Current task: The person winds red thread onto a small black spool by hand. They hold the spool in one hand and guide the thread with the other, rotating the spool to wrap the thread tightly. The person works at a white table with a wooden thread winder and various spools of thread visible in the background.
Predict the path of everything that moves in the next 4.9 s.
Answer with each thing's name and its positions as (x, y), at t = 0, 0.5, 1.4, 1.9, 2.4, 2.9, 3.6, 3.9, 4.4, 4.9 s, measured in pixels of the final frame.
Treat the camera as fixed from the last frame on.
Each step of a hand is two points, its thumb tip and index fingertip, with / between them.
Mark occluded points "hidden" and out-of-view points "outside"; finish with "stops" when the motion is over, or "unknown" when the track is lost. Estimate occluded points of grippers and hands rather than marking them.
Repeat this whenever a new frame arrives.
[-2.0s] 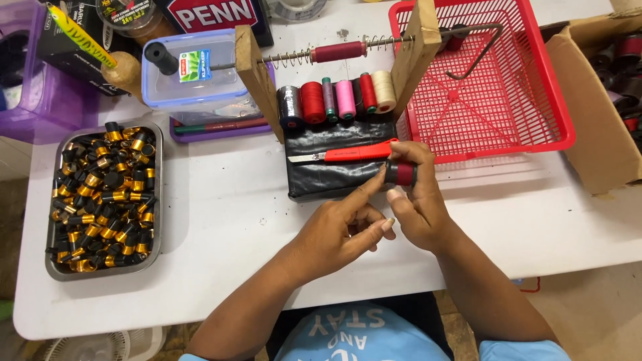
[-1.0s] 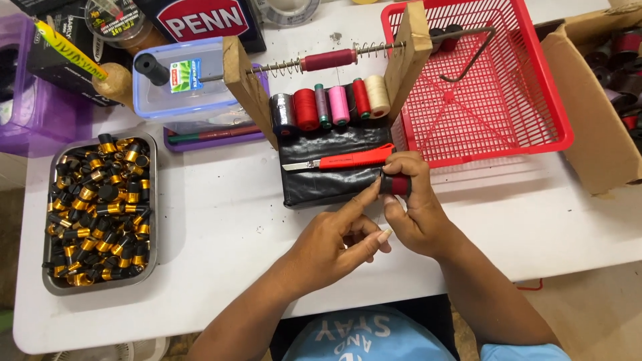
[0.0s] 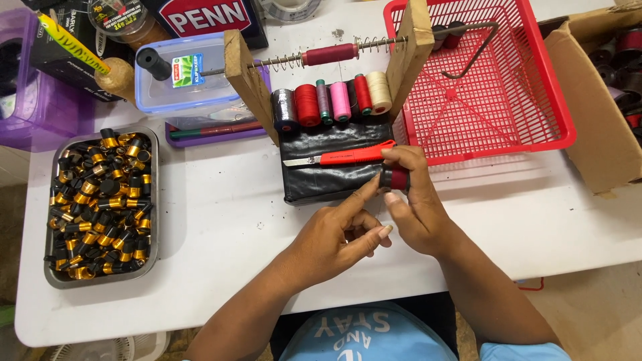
small black spool with dark red thread: (395, 178) (409, 159) (414, 165) (381, 197) (401, 159) (403, 167) (378, 223) (393, 165) (406, 159) (405, 171)
left hand: (385, 233)/(384, 175) (376, 216)/(378, 170) (369, 191)/(375, 186) (334, 179)/(337, 162) (357, 198)/(359, 195) (360, 198)/(365, 192) (328, 173)/(336, 159) (348, 194)/(351, 190) (362, 199)/(363, 194) (361, 198)/(368, 186)
right hand: (393, 196)/(385, 151) (408, 178)/(411, 141) (428, 174)/(419, 149) (380, 211)/(381, 186) (399, 174)/(411, 149) (408, 179)/(411, 155) (382, 237)/(377, 210) (392, 182)/(403, 154) (408, 176)/(418, 149) (413, 185)/(415, 160)

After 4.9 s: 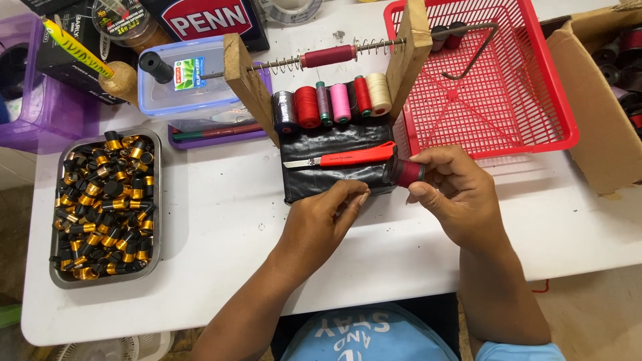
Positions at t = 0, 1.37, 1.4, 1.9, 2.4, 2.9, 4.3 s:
small black spool with dark red thread: (404, 172) (396, 163) (396, 163) (403, 166) (407, 179) (370, 215) (419, 157)
left hand: (360, 199)/(367, 187) (352, 196)/(355, 194) (353, 196)/(356, 195) (364, 202)/(369, 188) (362, 202)/(368, 175) (324, 182)/(329, 166) (345, 194)/(347, 186)
right hand: (412, 186)/(415, 161) (397, 179)/(408, 152) (399, 179)/(409, 152) (406, 181)/(414, 155) (415, 191)/(412, 165) (377, 233)/(374, 203) (432, 162)/(429, 144)

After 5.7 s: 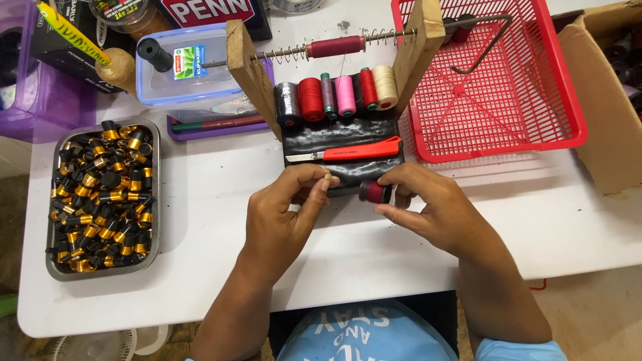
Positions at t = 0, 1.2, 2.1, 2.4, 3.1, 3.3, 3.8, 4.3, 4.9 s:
small black spool with dark red thread: (375, 193) (412, 152) (413, 160) (414, 174) (370, 215) (376, 186) (396, 166) (405, 165) (400, 196)
left hand: (326, 180)/(329, 175) (360, 197)/(363, 188) (363, 195)/(366, 172) (362, 195)/(367, 167) (327, 176)/(330, 164) (333, 187)/(335, 180) (350, 197)/(353, 189) (359, 195)/(362, 163) (352, 193)/(358, 153)
right hand: (378, 209)/(378, 181) (415, 172)/(428, 142) (425, 172)/(428, 150) (427, 181)/(423, 161) (380, 234)/(376, 203) (380, 206)/(384, 174) (399, 181)/(409, 154) (412, 184)/(421, 159) (416, 209)/(412, 180)

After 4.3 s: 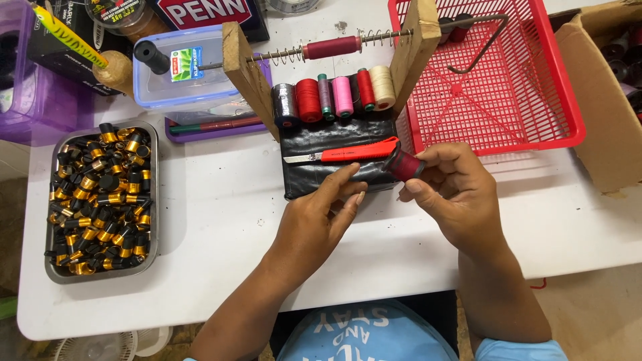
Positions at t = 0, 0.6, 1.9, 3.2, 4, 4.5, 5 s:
small black spool with dark red thread: (403, 165) (398, 197) (400, 166) (372, 207) (402, 161) (404, 174) (411, 160)
left hand: (358, 196)/(360, 164) (350, 194)/(356, 153) (358, 197)/(361, 175) (335, 180)/(339, 165) (351, 197)/(354, 188) (356, 199)/(358, 168) (356, 202)/(359, 167)
right hand: (411, 184)/(419, 159) (414, 210)/(410, 180) (405, 184)/(415, 157) (382, 225)/(376, 194) (405, 181)/(417, 154) (415, 192)/(419, 165) (417, 183)/(427, 157)

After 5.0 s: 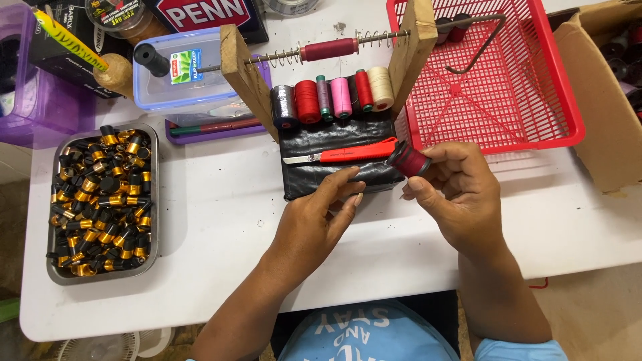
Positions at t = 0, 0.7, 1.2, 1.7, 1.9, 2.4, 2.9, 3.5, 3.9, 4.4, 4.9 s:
small black spool with dark red thread: (409, 160) (403, 181) (369, 248) (380, 175) (386, 169) (399, 165) (400, 181) (363, 214) (382, 174) (393, 166) (406, 169)
left hand: (355, 202)/(358, 168) (355, 196)/(360, 164) (339, 185)/(335, 150) (343, 195)/(343, 188) (347, 196)/(348, 190) (359, 197)/(360, 178) (360, 200)/(361, 167) (333, 182)/(335, 164) (348, 196)/(349, 187) (355, 196)/(356, 182) (358, 201)/(360, 166)
right hand: (416, 183)/(426, 157) (415, 199)/(414, 173) (384, 258)/(373, 233) (385, 193)/(392, 167) (390, 186)/(400, 158) (403, 184)/(415, 158) (413, 196)/(412, 172) (375, 231)/(369, 203) (385, 194)/(392, 166) (397, 185)/(408, 158) (419, 186)/(423, 163)

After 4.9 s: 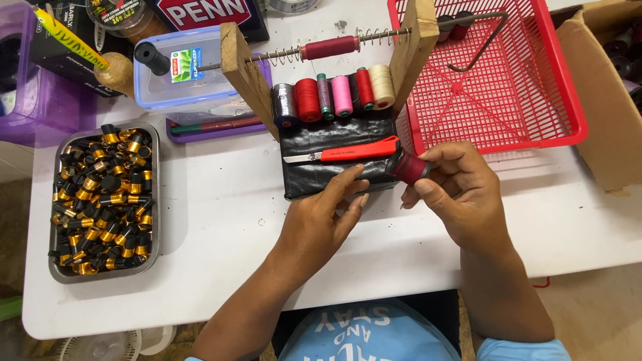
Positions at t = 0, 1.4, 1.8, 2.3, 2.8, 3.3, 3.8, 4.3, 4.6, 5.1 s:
small black spool with dark red thread: (407, 167) (383, 171) (396, 161) (401, 170) (397, 190) (365, 202) (383, 172) (391, 169) (401, 165) (409, 158)
left hand: (359, 200)/(362, 165) (345, 192)/(349, 183) (350, 195)/(355, 185) (359, 198)/(361, 167) (353, 193)/(360, 161) (329, 183)/(336, 167) (345, 195)/(349, 185) (354, 196)/(358, 173) (357, 199)/(361, 168) (360, 200)/(363, 168)
right hand: (421, 185)/(424, 162) (387, 191)/(395, 161) (397, 179)/(410, 154) (412, 188)/(418, 163) (412, 206)/(407, 177) (375, 220)/(376, 190) (388, 190)/(396, 162) (396, 186)/(407, 159) (410, 182)/(417, 159) (423, 170)/(427, 143)

